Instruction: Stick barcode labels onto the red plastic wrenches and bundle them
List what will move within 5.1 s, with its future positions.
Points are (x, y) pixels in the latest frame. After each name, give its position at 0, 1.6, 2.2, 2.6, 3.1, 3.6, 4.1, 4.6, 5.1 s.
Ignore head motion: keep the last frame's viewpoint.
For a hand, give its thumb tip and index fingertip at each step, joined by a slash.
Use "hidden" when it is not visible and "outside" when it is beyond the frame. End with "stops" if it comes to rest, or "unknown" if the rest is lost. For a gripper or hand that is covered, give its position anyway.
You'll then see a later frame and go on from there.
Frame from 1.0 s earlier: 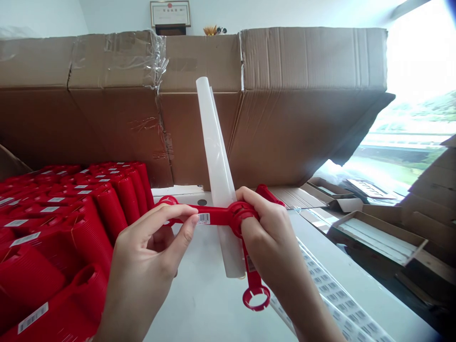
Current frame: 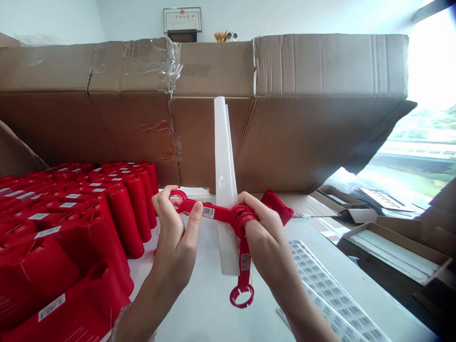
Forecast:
bunch of red plastic wrenches: (237, 225) (236, 234) (251, 262) (251, 265) (249, 266) (266, 208) (229, 280) (221, 272) (221, 272)
folded barcode label sheet: (226, 186) (105, 201) (159, 195) (163, 164) (174, 200) (216, 246) (223, 271) (218, 267) (216, 257)
left hand: (197, 197)/(182, 188) (170, 189)/(168, 192) (184, 202)/(178, 207) (182, 190)/(194, 188) (189, 194)/(183, 194) (221, 226)/(216, 211) (211, 207)/(201, 207) (202, 200)/(197, 193) (202, 205)/(192, 192)
right hand: (243, 218)/(242, 225) (247, 222)/(239, 224) (246, 222)/(244, 239) (247, 222)/(252, 241) (244, 223)/(248, 243) (264, 192)/(260, 190) (242, 265)/(228, 275) (234, 255)/(217, 264) (242, 256)/(206, 255)

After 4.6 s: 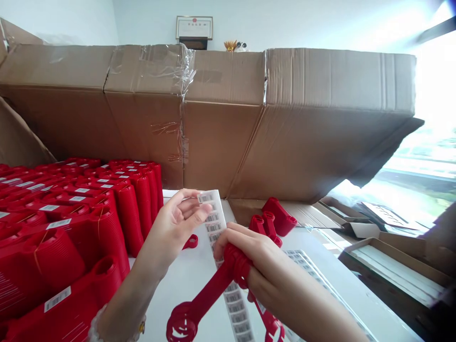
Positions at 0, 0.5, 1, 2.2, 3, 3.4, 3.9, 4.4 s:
bunch of red plastic wrenches: (229, 276) (229, 276) (231, 273) (239, 262) (248, 235) (247, 233) (241, 239) (237, 238)
folded barcode label sheet: (227, 270) (225, 260) (218, 249) (225, 256) (220, 253) (218, 249) (231, 258) (227, 259)
left hand: (213, 202)/(207, 195) (212, 207)/(201, 194) (214, 212)/(203, 202) (218, 215)/(210, 214) (207, 197)/(221, 208) (208, 210)/(210, 202) (215, 235)/(221, 215) (208, 235)/(213, 220)
right hand: (242, 260)/(225, 267) (250, 261)/(215, 257) (244, 254)/(212, 247) (236, 232)/(216, 229) (251, 215)/(245, 217) (247, 208)/(240, 211) (240, 214)/(238, 224) (234, 217)/(229, 223)

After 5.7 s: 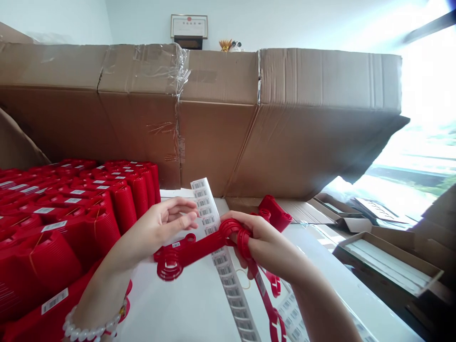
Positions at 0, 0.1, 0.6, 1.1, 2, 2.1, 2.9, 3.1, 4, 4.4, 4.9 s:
bunch of red plastic wrenches: (228, 243) (224, 249) (219, 252) (224, 244) (243, 227) (244, 229) (242, 233) (243, 235) (252, 244) (252, 246) (247, 233)
folded barcode label sheet: (223, 262) (222, 263) (216, 265) (227, 268) (235, 265) (236, 265) (236, 265) (237, 264) (239, 264) stops
small barcode sticker: hidden hidden (188, 193) (176, 186) (176, 167) (175, 166) (158, 175) (197, 209) (214, 229) (213, 228) (215, 218)
small barcode sticker: hidden hidden hidden (177, 202) (203, 193) (205, 192) (167, 175) (202, 237) (203, 273) (202, 269) (151, 166)
left hand: (201, 211)/(199, 208) (194, 198)/(190, 201) (189, 191)/(185, 200) (175, 186)/(170, 193) (204, 210)/(177, 181) (204, 212)/(176, 182) (168, 192)/(157, 186) (199, 214)/(186, 215) (216, 223)/(205, 240) (216, 220)/(203, 235) (173, 203)/(138, 183)
right hand: (229, 235)/(223, 242) (228, 238)/(219, 245) (227, 243)/(217, 252) (227, 237)/(220, 240) (233, 215)/(225, 213) (234, 214)/(227, 219) (244, 224)/(238, 228) (243, 226)/(240, 230) (244, 227)/(242, 239) (241, 229)/(237, 235) (242, 218)/(241, 226)

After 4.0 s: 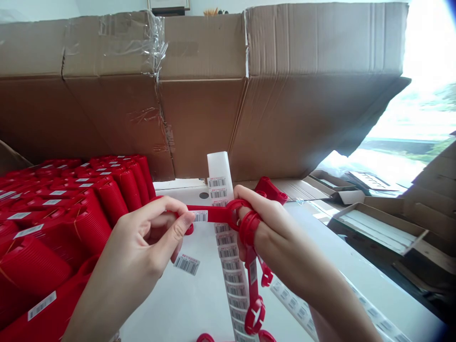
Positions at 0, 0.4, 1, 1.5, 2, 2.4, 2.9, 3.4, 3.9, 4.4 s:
bunch of red plastic wrenches: (241, 228) (241, 230) (238, 216) (235, 214) (239, 210) (237, 212) (241, 229) (240, 239) stops
folded barcode label sheet: (229, 249) (228, 249) (230, 245) (226, 241) (227, 240) (232, 241) (237, 248) (232, 250) stops
small barcode sticker: (199, 216) (198, 216) (203, 205) (202, 204) (205, 199) (210, 216) (241, 259) (237, 270) (237, 275) (236, 274)
small barcode sticker: (187, 264) (188, 259) (104, 150) (171, 160) (179, 173) (183, 177) (188, 197) (194, 218) (198, 222) (200, 221)
left hand: (198, 210)/(190, 229) (200, 207)/(190, 224) (141, 192)/(90, 172) (193, 190)/(151, 159) (160, 183)/(168, 193) (158, 192)/(160, 194) unknown
right hand: (233, 211)/(232, 223) (230, 213)/(225, 220) (232, 201)/(231, 210) (233, 195)/(235, 211) (234, 189)/(235, 205) (232, 189)/(235, 208) (237, 204)/(238, 217) (235, 212)/(230, 226) (236, 214)/(229, 229) (238, 217)/(233, 230)

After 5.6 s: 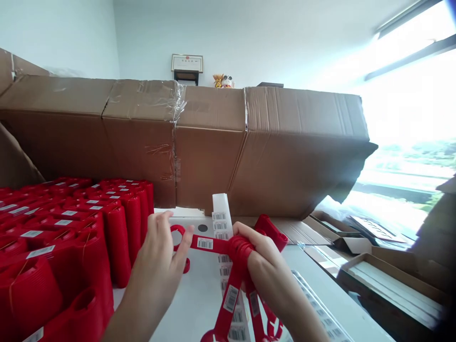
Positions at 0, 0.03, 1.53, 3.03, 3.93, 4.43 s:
bunch of red plastic wrenches: (237, 266) (238, 267) (238, 275) (223, 275) (241, 287) (243, 287)
folded barcode label sheet: (227, 269) (226, 269) (236, 280) (234, 305) (240, 301) (240, 298)
small barcode sticker: (231, 297) (231, 297) (243, 294) (225, 293) (243, 317) (246, 320)
small barcode sticker: (205, 243) (205, 243) (226, 280) (215, 288) (231, 312) (233, 314)
small barcode sticker: hidden hidden hidden (204, 243) (206, 258) (208, 258)
small barcode sticker: hidden hidden hidden (204, 266) (192, 309) (194, 310)
left hand: (189, 224)/(176, 215) (193, 226)/(179, 217) (201, 325)/(194, 284) (203, 244)/(195, 248) (205, 252)/(198, 265) (205, 250)/(199, 268)
right hand: (229, 242)/(231, 254) (229, 242)/(231, 254) (233, 243)/(222, 241) (232, 257)/(228, 259) (241, 258)/(235, 270) (242, 260)/(233, 269)

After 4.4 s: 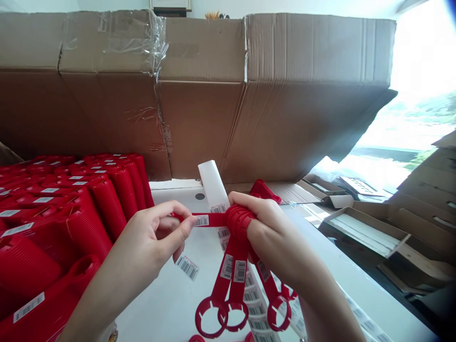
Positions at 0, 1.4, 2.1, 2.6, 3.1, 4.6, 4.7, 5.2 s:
bunch of red plastic wrenches: (238, 244) (235, 237) (238, 231) (240, 233) (241, 237) (236, 251) (237, 249) (244, 244)
folded barcode label sheet: (235, 253) (227, 239) (233, 238) (234, 229) (236, 237) (231, 253) (232, 251) (235, 240)
small barcode sticker: (240, 271) (232, 261) (235, 254) (245, 266) (242, 260) (239, 276) (238, 275) (246, 275)
small barcode sticker: (227, 267) (221, 255) (224, 250) (233, 263) (230, 255) (224, 270) (224, 269) (231, 268)
small barcode sticker: (201, 220) (199, 212) (202, 209) (206, 231) hidden hidden hidden hidden
small barcode sticker: (187, 267) (177, 181) (150, 187) hidden hidden (199, 224) (200, 223) (207, 218)
left hand: (198, 213)/(193, 230) (205, 203)/(172, 184) (168, 194)/(147, 188) unknown
right hand: (238, 219)/(228, 228) (229, 208)/(226, 218) (232, 206)/(230, 213) (233, 206)/(230, 217) (236, 208)/(229, 218) (232, 220)/(226, 228) (233, 219)/(225, 228) (240, 217)/(231, 225)

